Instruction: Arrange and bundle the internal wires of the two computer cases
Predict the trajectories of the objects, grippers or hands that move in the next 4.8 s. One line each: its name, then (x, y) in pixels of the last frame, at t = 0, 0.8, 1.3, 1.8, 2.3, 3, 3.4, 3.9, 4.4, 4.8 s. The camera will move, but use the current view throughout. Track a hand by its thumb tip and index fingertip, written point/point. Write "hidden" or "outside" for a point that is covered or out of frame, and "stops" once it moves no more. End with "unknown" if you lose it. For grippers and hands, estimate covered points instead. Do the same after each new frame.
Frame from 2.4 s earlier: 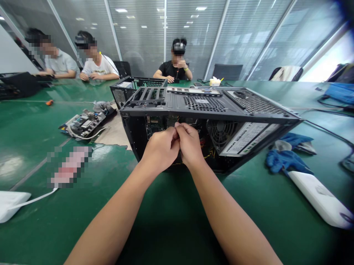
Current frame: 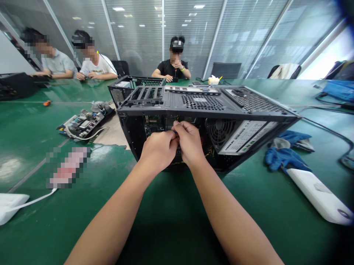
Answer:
yellow and black power wires: (176, 133) (176, 132) (176, 132) (175, 131) (176, 132) (175, 133) (175, 128) (176, 127) (179, 128) (177, 126)
left hand: (174, 140)/(174, 147) (176, 142)/(178, 145) (173, 142)/(177, 145) (174, 139)/(177, 139) (172, 136)/(176, 142) (173, 133)/(175, 137) (170, 133)/(173, 137) (171, 133)/(174, 138) (175, 125)/(175, 127) (175, 123)/(175, 124)
right hand: (174, 122)/(178, 133) (174, 122)/(176, 133) (174, 121)/(177, 132) (174, 121)/(176, 132) (176, 120)/(178, 131) (174, 122)/(173, 129) (176, 115)/(179, 122) (175, 112)/(182, 118) (174, 111)/(176, 111) (176, 109)/(174, 103)

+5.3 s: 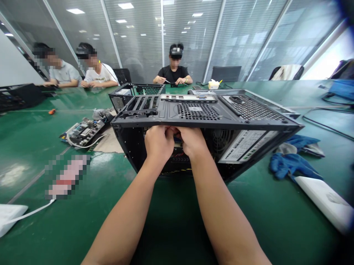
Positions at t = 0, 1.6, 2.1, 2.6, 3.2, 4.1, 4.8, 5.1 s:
black computer case with motherboard: (203, 130) (190, 140) (173, 142) (159, 132) (151, 116) (149, 108) stops
yellow and black power wires: (175, 133) (135, 101) (135, 101) (135, 101) (135, 101) (135, 101) hidden hidden
left hand: (170, 128)/(173, 131) (138, 163)/(138, 157) (125, 166)/(125, 161) (115, 148)/(116, 147) (118, 128)/(119, 130) (127, 120)/(119, 118) (184, 165)/(184, 159) (183, 180)/(186, 178)
right hand: (173, 119)/(171, 117) (221, 173)/(240, 158) unknown

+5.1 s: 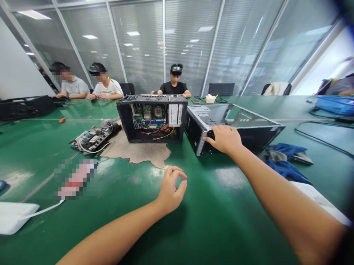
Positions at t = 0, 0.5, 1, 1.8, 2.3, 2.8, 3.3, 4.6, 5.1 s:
computer case with silver interior: (232, 130) (235, 134) (233, 136) (232, 138) (232, 141) (233, 146) (234, 153) (225, 220) (203, 208)
left hand: (183, 182)/(186, 180) (184, 184)/(187, 184) (213, 159)/(218, 145) (203, 143)/(210, 138) (188, 141)/(197, 136) (187, 143)/(192, 138) (188, 152)/(187, 143) (136, 255)/(151, 239) unknown
right hand: (204, 137)/(213, 132) (212, 146)/(220, 140) (273, 138)/(289, 130) (262, 146)/(266, 138) (259, 156)/(263, 146) (258, 166)/(264, 155) (260, 180)/(267, 166) unknown

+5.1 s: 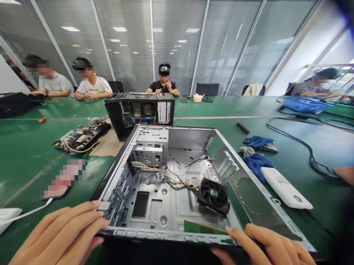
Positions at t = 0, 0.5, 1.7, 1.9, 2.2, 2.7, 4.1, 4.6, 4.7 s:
computer case with silver interior: (190, 193) (175, 188) stops
thin red and black twisted wire: (184, 163) (184, 163) (184, 163) (184, 163) (170, 150) (171, 150) (177, 125) (185, 138) (184, 142)

